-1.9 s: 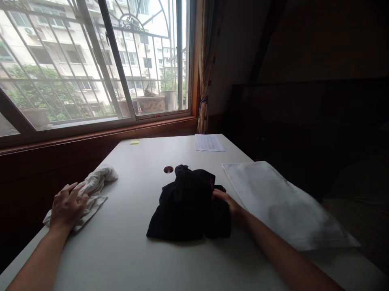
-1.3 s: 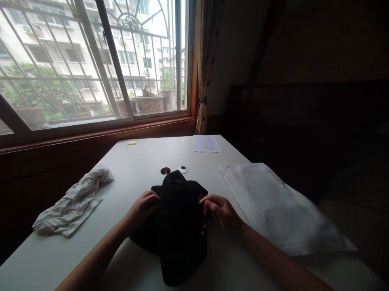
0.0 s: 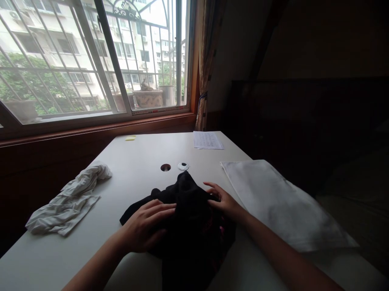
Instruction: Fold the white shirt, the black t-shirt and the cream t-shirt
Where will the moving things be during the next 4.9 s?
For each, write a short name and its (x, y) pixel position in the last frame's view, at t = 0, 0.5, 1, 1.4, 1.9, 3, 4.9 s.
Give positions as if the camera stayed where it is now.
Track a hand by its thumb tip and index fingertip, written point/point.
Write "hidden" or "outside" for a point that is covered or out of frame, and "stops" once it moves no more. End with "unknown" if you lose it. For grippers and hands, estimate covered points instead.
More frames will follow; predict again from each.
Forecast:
black t-shirt with pink lettering: (187, 226) (191, 226) (189, 225) (184, 222) (182, 229) (183, 223) (172, 247)
left hand: (164, 231)/(177, 213) (155, 203)/(158, 187) (132, 188)/(134, 185) (114, 181)/(115, 182) (134, 192)/(145, 197) (136, 188)/(135, 185) unknown
right hand: (207, 201)/(203, 183) (226, 189)/(222, 183) (226, 189)/(222, 182) (231, 188)/(225, 183) (219, 217)/(212, 217) (216, 163)/(218, 162) (246, 160)/(243, 159)

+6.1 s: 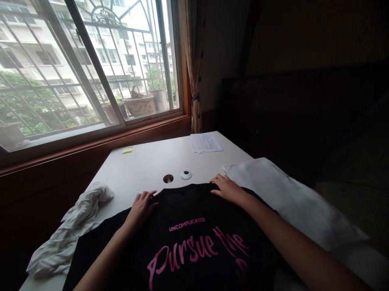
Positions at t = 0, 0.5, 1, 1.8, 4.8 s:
black t-shirt with pink lettering: (188, 259) (191, 254) (182, 212) (181, 200) (181, 249)
left hand: (157, 203)/(158, 193) (117, 227)/(114, 223) unknown
right hand: (213, 191)/(210, 185) (250, 199)/(253, 200) (234, 136)/(233, 134) (213, 241)/(203, 215) (249, 239)/(238, 236)

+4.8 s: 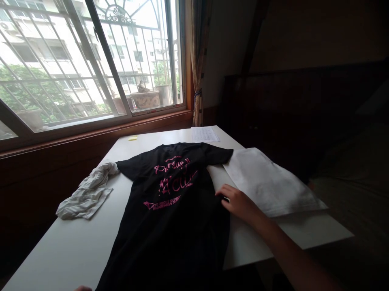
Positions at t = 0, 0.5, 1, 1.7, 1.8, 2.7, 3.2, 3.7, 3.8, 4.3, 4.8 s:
black t-shirt with pink lettering: (173, 206) (183, 209) (184, 208) (180, 212) (178, 213) (180, 214) (179, 212) (177, 209) stops
right hand: (226, 199)/(218, 197) (310, 254)/(322, 273) (246, 205)/(245, 201) (243, 208)/(245, 214) (239, 213)/(242, 217) (229, 178)/(231, 181) (222, 159)/(224, 155) (225, 156)/(226, 158) (227, 154)/(228, 156) (229, 153)/(230, 154) (184, 158)/(180, 158)

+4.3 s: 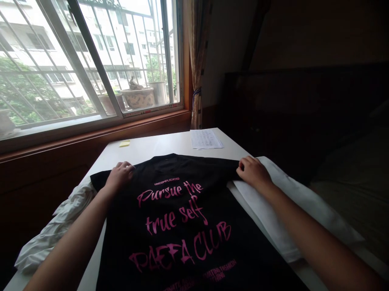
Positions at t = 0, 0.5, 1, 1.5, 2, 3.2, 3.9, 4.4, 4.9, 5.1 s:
left hand: (132, 172)/(135, 170) (154, 171)/(160, 169) (146, 170)/(152, 165) (148, 165)/(156, 154) (154, 168)/(154, 162) (151, 169)/(149, 162) (146, 172)/(147, 167) (146, 171)/(147, 165) (146, 170)/(145, 163) (146, 170)/(145, 163)
right hand: (240, 167)/(241, 168) (186, 172)/(181, 172) (177, 167)/(173, 165) (184, 159)/(176, 152) (184, 163)/(181, 159) (194, 161)/(194, 160) (221, 149)/(220, 150) (187, 163)/(185, 160) (184, 161)/(185, 155) (186, 160)/(187, 154)

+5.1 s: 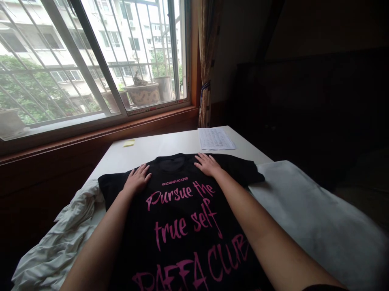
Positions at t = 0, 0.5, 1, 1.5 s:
black t-shirt with pink lettering: (188, 253) (189, 252) (188, 259) (193, 272)
left hand: (150, 174)/(149, 166) (150, 174)/(149, 166) (152, 204)/(153, 192) outside/(144, 274)
right hand: (195, 163)/(195, 156) (203, 164)/(201, 159) (187, 237)/(179, 212) (193, 244)/(186, 218)

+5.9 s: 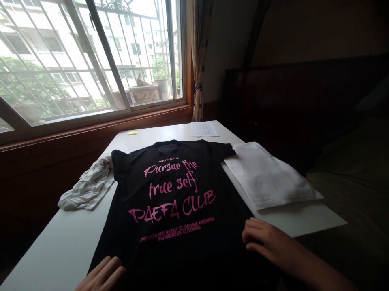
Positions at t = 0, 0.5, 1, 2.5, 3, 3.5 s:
black t-shirt with pink lettering: (174, 210) (175, 236) (175, 233) (175, 216) stops
right hand: (248, 243)/(248, 248) (276, 287)/(269, 290) (236, 203)/(236, 207) (199, 145)/(199, 145) (184, 147)/(185, 148) (182, 147)/(183, 148)

